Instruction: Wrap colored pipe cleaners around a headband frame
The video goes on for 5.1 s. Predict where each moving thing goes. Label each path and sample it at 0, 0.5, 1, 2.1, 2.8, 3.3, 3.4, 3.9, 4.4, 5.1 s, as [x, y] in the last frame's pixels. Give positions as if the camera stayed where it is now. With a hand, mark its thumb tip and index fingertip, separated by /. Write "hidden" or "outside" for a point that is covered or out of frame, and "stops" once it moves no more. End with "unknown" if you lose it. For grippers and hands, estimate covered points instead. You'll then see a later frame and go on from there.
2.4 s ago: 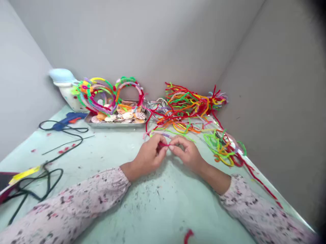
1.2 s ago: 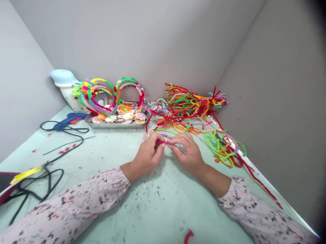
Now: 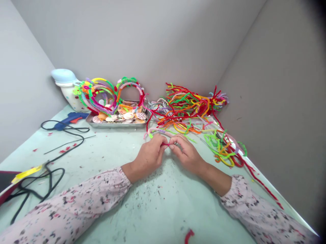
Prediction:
headband frame partly wrapped in pipe cleaners: [161, 131] [161, 131] [163, 134] [164, 129] [164, 126] [163, 117] [164, 115] [168, 110] stops
left hand: [165, 146]/[167, 146] [166, 146]/[168, 146] [163, 141]/[164, 141] [168, 143]/[167, 147] [166, 147]/[166, 150] [168, 150]/[170, 149] [168, 149]/[170, 142] [154, 134]/[154, 132] [159, 134]/[160, 138] [159, 134]/[161, 137]
right hand: [171, 145]/[170, 147] [171, 146]/[169, 148] [173, 143]/[170, 140] [176, 141]/[174, 131] [176, 136]/[178, 142] [178, 136]/[179, 140] [178, 136]/[179, 139] [182, 133]/[182, 137] [175, 138]/[173, 138] [174, 138]/[173, 144]

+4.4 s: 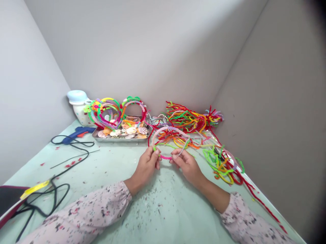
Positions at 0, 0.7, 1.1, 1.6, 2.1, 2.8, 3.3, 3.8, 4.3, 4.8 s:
headband frame partly wrapped in pipe cleaners: [167, 129] [166, 128] [166, 129] [160, 129] [159, 172] [165, 175] [150, 145] [148, 145] stops
left hand: [160, 151]/[161, 154] [160, 150]/[161, 153] [160, 150]/[160, 152] [161, 151]/[161, 154] [155, 146]/[156, 152] [157, 152]/[158, 144] [173, 171]/[175, 166] [166, 168]/[170, 169] stops
right hand: [174, 155]/[173, 154] [174, 155]/[173, 160] [175, 153]/[174, 157] [176, 152]/[174, 155] [180, 152]/[180, 162] [179, 150]/[176, 159] [176, 152]/[169, 153] [172, 156]/[167, 158] [171, 156]/[167, 157] [176, 153]/[172, 151]

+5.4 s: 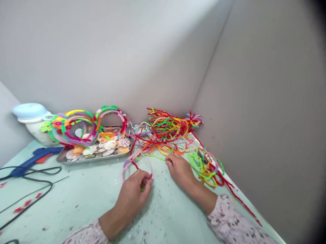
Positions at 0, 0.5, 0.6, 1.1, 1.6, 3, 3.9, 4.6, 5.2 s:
lime green pipe cleaner: hidden hidden hidden [193, 144] [150, 161] [172, 157] [170, 154] [160, 146] [173, 153]
left hand: [150, 179]/[150, 181] [151, 181]/[151, 183] [151, 181]/[151, 182] [150, 180]/[151, 179] [154, 183]/[156, 175] [157, 182]/[159, 191] [147, 170]/[151, 178] [140, 166]/[145, 172] [152, 177]/[152, 178]
right hand: [169, 162]/[166, 161] [179, 153]/[177, 151] [189, 152]/[187, 150] [197, 133]/[195, 134] [157, 153]/[157, 150] [186, 132]/[188, 130] [192, 126]/[182, 130] [184, 135]/[181, 134] [195, 126]/[195, 127]

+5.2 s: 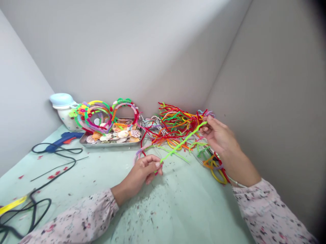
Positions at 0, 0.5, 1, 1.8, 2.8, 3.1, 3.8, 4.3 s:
lime green pipe cleaner: [183, 142] [188, 146] [192, 146] [182, 142] [194, 132] [194, 133] [180, 136] [196, 134]
left hand: [161, 163]/[161, 165] [166, 169]/[165, 172] [167, 171]/[167, 172] [164, 166]/[164, 170] [163, 161]/[163, 169] [157, 156]/[158, 163] [159, 161]/[159, 166] [159, 164]/[156, 168]
right hand: [207, 118]/[207, 119] [209, 117]/[211, 119] [214, 116]/[215, 119] [200, 120]/[194, 124] [175, 144]/[168, 152] [175, 144]/[169, 154] [161, 156]/[160, 160] [161, 159]/[161, 163]

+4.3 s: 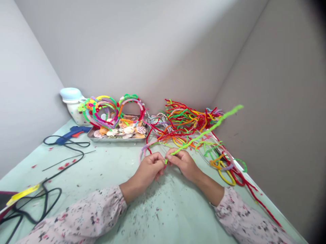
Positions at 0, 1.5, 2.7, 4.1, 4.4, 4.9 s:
lime green pipe cleaner: [206, 132] [215, 163] [230, 150] [184, 136] [183, 137] [184, 134]

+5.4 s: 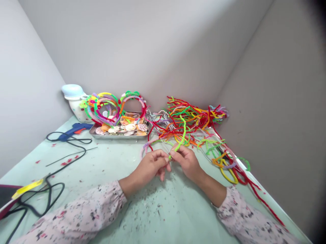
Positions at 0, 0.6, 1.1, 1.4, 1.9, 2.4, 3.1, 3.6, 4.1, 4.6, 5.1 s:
lime green pipe cleaner: [184, 136] [197, 132] [196, 129] [189, 132] [191, 140] [202, 150] [201, 137] [208, 143] [204, 135] [201, 136] [191, 144]
left hand: [171, 159]/[168, 162] [162, 155]/[162, 159] [167, 159]/[166, 161] [168, 164]/[165, 165] [169, 158]/[167, 158] [168, 156]/[167, 157] [167, 156]/[165, 157] [166, 154]/[165, 155] [164, 157]/[163, 161] [166, 155]/[165, 152] [163, 156]/[165, 156]
right hand: [171, 152]/[173, 157] [168, 157]/[166, 161] [172, 153]/[171, 156] [171, 153]/[170, 157] [171, 153]/[173, 157] [171, 155]/[171, 156] [171, 153]/[172, 156] [170, 155]/[170, 157] [169, 155]/[167, 155] [171, 152]/[171, 153] [170, 153]/[169, 155]

